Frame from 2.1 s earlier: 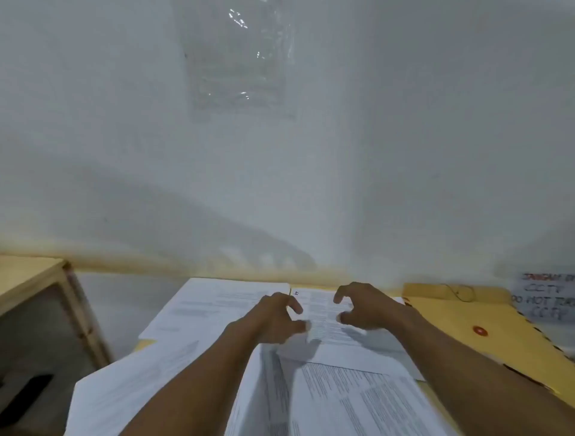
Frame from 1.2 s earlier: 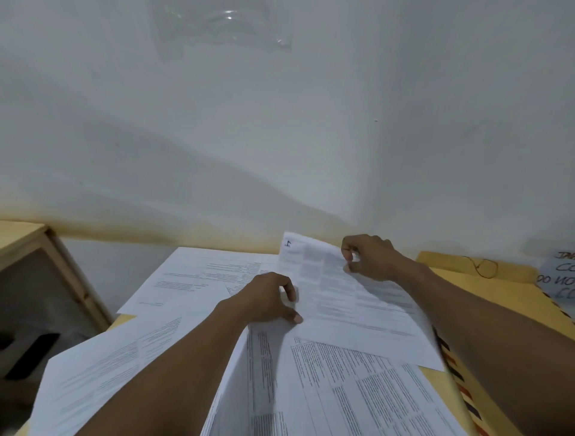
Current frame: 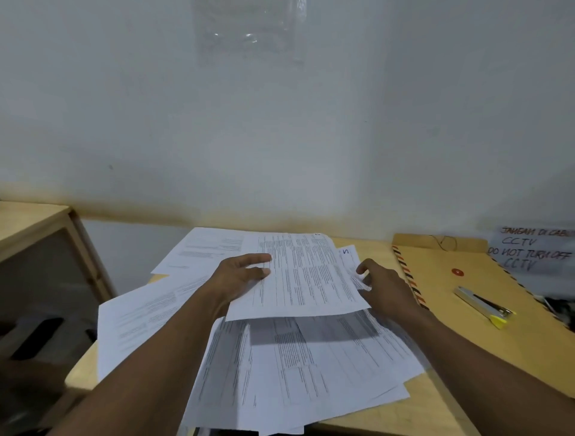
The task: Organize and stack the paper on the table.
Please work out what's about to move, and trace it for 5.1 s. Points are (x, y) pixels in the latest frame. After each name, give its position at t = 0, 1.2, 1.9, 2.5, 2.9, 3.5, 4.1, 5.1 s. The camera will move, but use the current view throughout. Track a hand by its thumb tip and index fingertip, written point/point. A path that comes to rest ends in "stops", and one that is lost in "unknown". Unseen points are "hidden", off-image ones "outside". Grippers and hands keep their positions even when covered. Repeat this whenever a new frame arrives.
printed paper sheet marked 4 (top sheet of the stack): (295, 274) (288, 267) (278, 282) (303, 266) (292, 266) (220, 294) (231, 301) (264, 277)
printed paper sheet: (346, 346) (316, 319) (307, 364) (343, 343) (341, 335) hidden hidden hidden
printed paper sheet: (391, 396) (391, 396) (358, 349) (333, 360) (322, 352) (251, 379) (257, 397) hidden
printed paper sheet: (225, 373) (225, 373) (225, 373) (225, 373) (225, 373) (229, 409) (279, 397) (245, 379)
left hand: (270, 269)/(273, 258) (260, 265)/(264, 251) (251, 279)/(258, 264) (275, 261)/(280, 246) (256, 257)/(261, 245) (183, 297)/(194, 281) (194, 297)/(205, 282) (233, 265)/(235, 248)
right hand: (355, 292)/(359, 274) (340, 242)/(336, 238) (341, 269)/(337, 257) (343, 237)/(353, 229) (332, 241)/(324, 231) (281, 295)/(290, 273) (288, 294)/(296, 277) (301, 245)/(299, 238)

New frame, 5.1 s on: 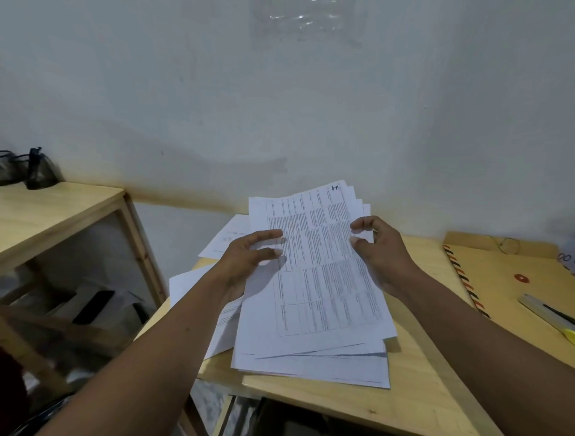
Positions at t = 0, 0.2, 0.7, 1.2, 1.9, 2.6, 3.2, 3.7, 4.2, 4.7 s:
printed paper sheet marked 4 (top sheet of the stack): (313, 268) (304, 260) (241, 269) (258, 275) (322, 282) (295, 276) (252, 277) (286, 279) (304, 275) (319, 280)
printed paper sheet: (187, 285) (187, 285) (304, 291) (321, 288) (388, 281) hidden hidden hidden hidden hidden
printed paper sheet: (229, 236) (229, 236) (229, 236) (229, 236) (229, 236) (229, 236) (313, 240) (347, 264) (358, 254) (370, 252)
left hand: (281, 254)/(283, 237) (268, 259)/(273, 245) (207, 272)/(214, 260) (228, 271)/(235, 259) (288, 266)/(297, 254) (256, 272)/(272, 261) (217, 271)/(233, 255) (254, 266)/(267, 255) (271, 260)/(282, 251) (283, 265)/(295, 258)
right hand: (350, 238)/(350, 231) (346, 236)/(336, 231) (307, 277)/(317, 267) (330, 275)/(329, 264) (379, 234)/(377, 225) (332, 250)/(321, 248) (316, 269)/(317, 256) (351, 272)/(364, 257) (367, 251)/(359, 235) (354, 261)/(364, 243)

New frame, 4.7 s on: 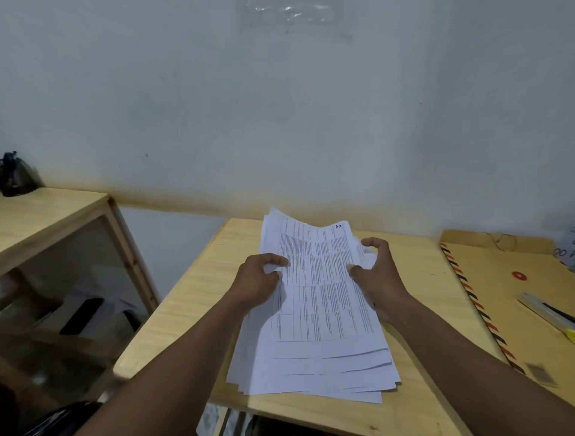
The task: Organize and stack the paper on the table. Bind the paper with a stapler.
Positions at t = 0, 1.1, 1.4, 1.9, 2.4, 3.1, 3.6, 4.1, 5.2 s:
printed paper sheet marked 4 (top sheet of the stack): (314, 286) (389, 195) (405, 218) (412, 218) (401, 220) (404, 223) (404, 257) (402, 299) (411, 311)
left hand: (277, 271)/(288, 263) (345, 185)/(355, 167) (359, 205)/(371, 192) (366, 203)/(378, 178) (360, 214)/(373, 181) (357, 201)/(370, 184) (359, 205)/(379, 191) (384, 235)/(402, 228) (385, 226)/(398, 216)
right hand: (350, 265)/(360, 246) (439, 184)/(430, 176) (453, 217)/(447, 210) (455, 224)/(449, 215) (442, 240)/(430, 232) (452, 240)/(443, 235) (474, 214)/(469, 205) (431, 193)/(426, 192) (433, 207)/(416, 207)

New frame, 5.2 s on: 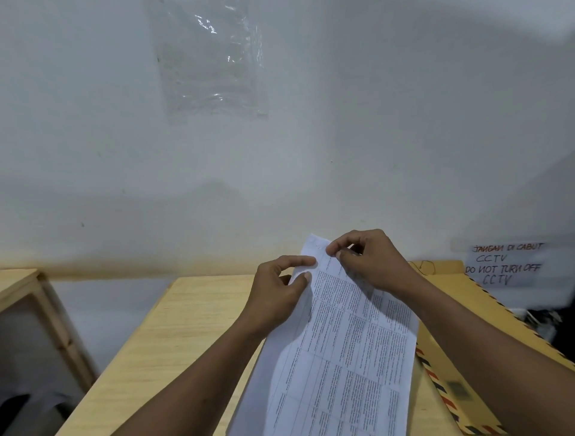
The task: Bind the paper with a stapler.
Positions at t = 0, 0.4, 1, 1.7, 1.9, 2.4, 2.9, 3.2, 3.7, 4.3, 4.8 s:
printed paper sheet marked 4 (top sheet of the stack): (337, 351) (340, 350) (337, 352) (331, 352) (331, 352) (333, 353) (356, 390) (368, 389) (359, 385) (348, 369) (336, 363)
silver and yellow stapler: (476, 334) (476, 334) (476, 334) (476, 334) (476, 334) (476, 334) (476, 334) (476, 334) (470, 346) (371, 247) (335, 248)
left hand: (307, 273)/(316, 262) (313, 271)/(320, 260) (313, 276)/(320, 264) (307, 268)/(299, 247) (307, 268)/(307, 257) (308, 270)/(309, 260) (338, 296)/(341, 290) (349, 302)/(353, 295) (337, 302)/(344, 297) (325, 287)/(331, 281) (312, 284)/(317, 274)
right hand: (344, 251)/(330, 252) (343, 252)/(327, 254) (338, 253)/(332, 248) (332, 248)/(328, 246) (332, 250)/(326, 250) (336, 255)/(326, 257) (411, 320)/(405, 313) (453, 335)/(447, 309) (453, 335)/(458, 333) (360, 241)/(357, 238) (331, 245)/(327, 245)

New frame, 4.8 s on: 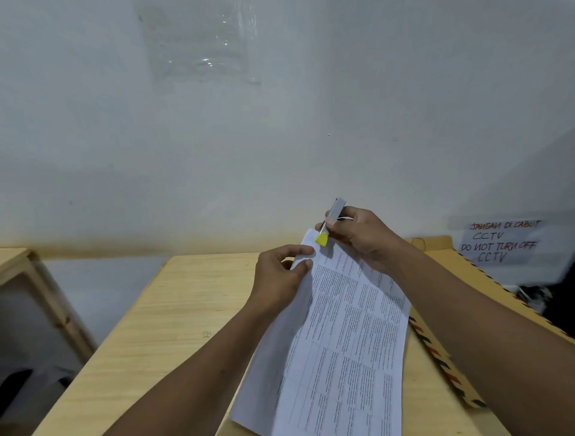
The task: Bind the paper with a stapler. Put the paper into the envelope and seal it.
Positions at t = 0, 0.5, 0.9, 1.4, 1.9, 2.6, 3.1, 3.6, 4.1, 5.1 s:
silver and yellow stapler: (331, 221) (322, 221) (324, 223) (334, 274) (321, 302) stops
brown envelope with striped border: (467, 319) (467, 319) (467, 319) (467, 319) (467, 319) (467, 319) (467, 319) (482, 293) (463, 279) (458, 315)
left hand: (307, 261)/(313, 251) (304, 259)/(308, 250) (303, 261)/(306, 253) (280, 287)/(280, 261) (277, 298)/(284, 281) (276, 292)/(285, 282) (377, 300)/(387, 283) (398, 296)/(407, 276) (415, 290)/(414, 289) (412, 316)/(419, 308)
right hand: (328, 221)/(323, 221) (318, 222)/(316, 219) (319, 222)/(319, 220) (332, 280)/(326, 274) (323, 303)/(319, 294) (334, 293)/(338, 279) (407, 329)/(423, 306) (453, 317)/(443, 311) (498, 304)/(488, 300) (466, 322)/(483, 309)

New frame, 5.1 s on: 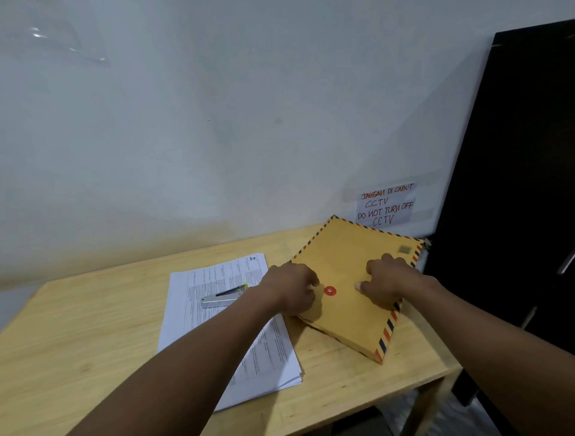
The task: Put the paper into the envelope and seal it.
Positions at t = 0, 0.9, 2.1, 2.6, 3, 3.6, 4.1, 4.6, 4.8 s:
printed paper sheet marked 4 (top sheet of the stack): (225, 325) (225, 325) (225, 325) (225, 325) (225, 325) (222, 334) (226, 334) (200, 272) (209, 269)
silver and yellow stapler: (225, 297) (225, 297) (207, 272) (200, 258) (201, 259) (201, 259) (201, 259) hidden hidden
brown envelope with striped border: (352, 279) (331, 286) (352, 279) stops
left hand: (309, 290)/(317, 280) (319, 303)/(312, 283) (174, 301)/(177, 293) (174, 300)/(177, 290) (173, 301)/(172, 296) (177, 301)/(175, 291) (177, 310)/(183, 298) (154, 250)/(159, 232) (176, 260)/(182, 246)
right hand: (356, 284)/(370, 269) (343, 278)/(342, 263) (215, 271)/(214, 265) (211, 255)/(210, 245) (255, 284)/(262, 278) (257, 287)/(256, 281) (252, 271)/(246, 269) (238, 250)/(234, 247) (246, 242)/(245, 239)

